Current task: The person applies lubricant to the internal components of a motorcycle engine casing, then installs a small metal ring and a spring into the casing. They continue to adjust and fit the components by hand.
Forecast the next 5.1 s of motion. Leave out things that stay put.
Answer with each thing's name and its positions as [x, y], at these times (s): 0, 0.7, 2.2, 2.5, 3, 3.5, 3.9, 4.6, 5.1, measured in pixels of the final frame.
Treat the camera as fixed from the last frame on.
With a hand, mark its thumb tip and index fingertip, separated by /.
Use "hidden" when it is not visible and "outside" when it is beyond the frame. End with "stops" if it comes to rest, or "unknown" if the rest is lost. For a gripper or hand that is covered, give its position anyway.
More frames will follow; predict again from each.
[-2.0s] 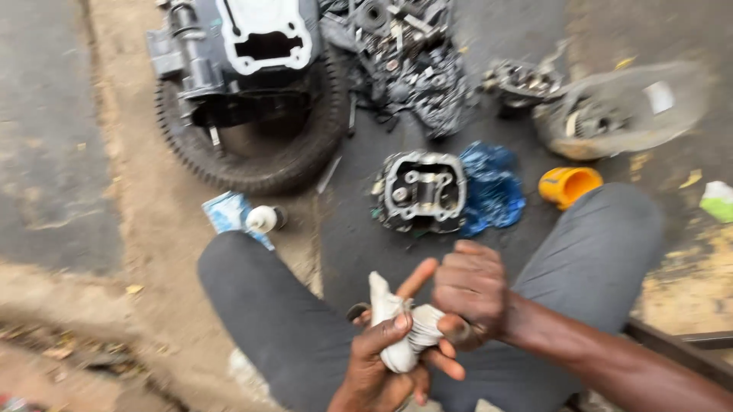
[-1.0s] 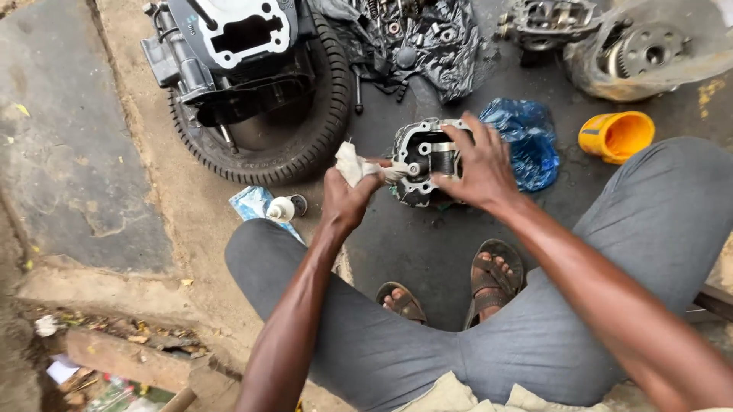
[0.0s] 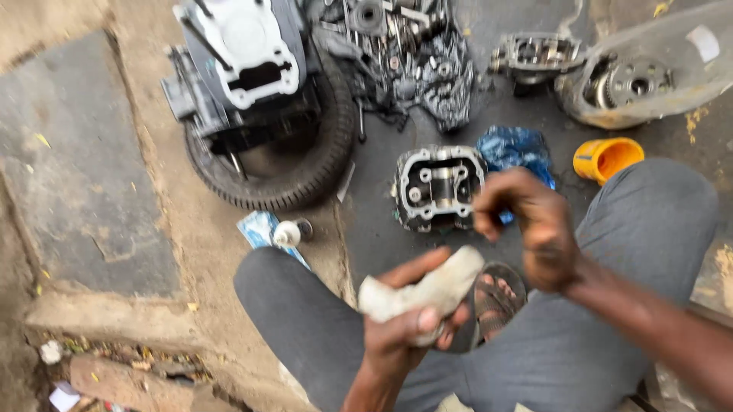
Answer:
white cloth rag: [421, 293] [416, 319] [377, 210] [388, 194] [391, 187] [407, 184] [412, 185] [407, 178] [406, 177]
open metal engine casing (cylinder head): [440, 188] [440, 188] [436, 180] [431, 180] [432, 173] [435, 175] [434, 174] [432, 167] [429, 169]
left hand: [429, 316]/[442, 252] [417, 334]/[419, 302] [385, 222]/[385, 186] [389, 207]/[384, 197] [390, 202]/[391, 182] [399, 198]/[402, 185] [396, 196]/[398, 188] [398, 200]/[398, 186] [398, 201]/[396, 181]
right hand: [515, 281]/[485, 233] [437, 324]/[424, 284] [468, 159]/[499, 155] [418, 227]/[446, 143] [447, 210]/[416, 150] [447, 212]/[417, 153] [437, 203]/[432, 138] stops

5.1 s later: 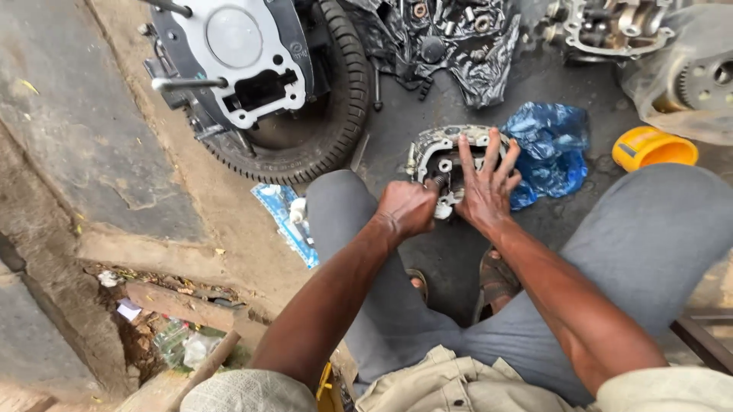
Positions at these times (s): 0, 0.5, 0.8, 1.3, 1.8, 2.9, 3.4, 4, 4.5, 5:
white cloth rag: [433, 185] [432, 187] [433, 189] [439, 188] [434, 184] hidden [427, 192] [392, 186] hidden hidden
open metal engine casing (cylinder head): [458, 169] [459, 176] [463, 179] [463, 167] [459, 172] [455, 177] [461, 183] stops
left hand: [423, 212]/[422, 188] [419, 212]/[420, 196] [417, 214]/[421, 199] [428, 209]/[426, 191] [425, 208]/[419, 196] [427, 209]/[421, 194] [411, 215]/[415, 199] [400, 208]/[387, 182] [420, 194]/[422, 187] [430, 192]/[430, 184]
right hand: [462, 198]/[460, 138] [463, 201]/[460, 139] [470, 203]/[467, 142] [468, 198]/[458, 142] [462, 199]/[460, 141] [464, 194]/[456, 137] [462, 207]/[458, 143] [458, 209]/[456, 142] [438, 208]/[443, 174] [438, 201]/[441, 186]

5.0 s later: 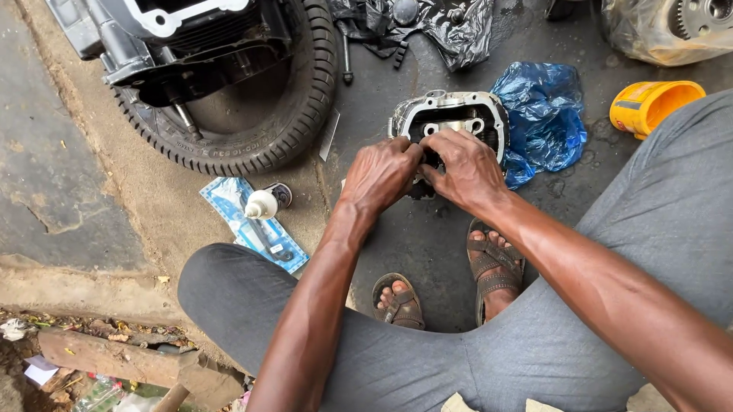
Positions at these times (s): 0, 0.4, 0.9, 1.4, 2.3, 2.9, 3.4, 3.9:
open metal engine casing (cylinder head): [449, 142] [447, 143] [444, 147] [446, 148] [449, 148] [445, 152] [431, 153] [431, 153]
valve spring with round metal retainer: [418, 157] [418, 158] [417, 159] [417, 159] [416, 162] [414, 165] [404, 165] [404, 165]
left hand: [411, 162]/[411, 154] [412, 159]/[409, 154] [390, 153]/[394, 141] [407, 160]/[408, 159] [410, 154]/[403, 150] [407, 155]/[406, 154] [369, 140]/[365, 138] [418, 269]/[386, 217]
right hand: [423, 170]/[424, 148] [423, 170]/[422, 144] [421, 171]/[417, 151] [421, 171]/[419, 150] [421, 172]/[418, 149] [421, 172]/[417, 151] [422, 178]/[419, 126] [487, 207]/[482, 130]

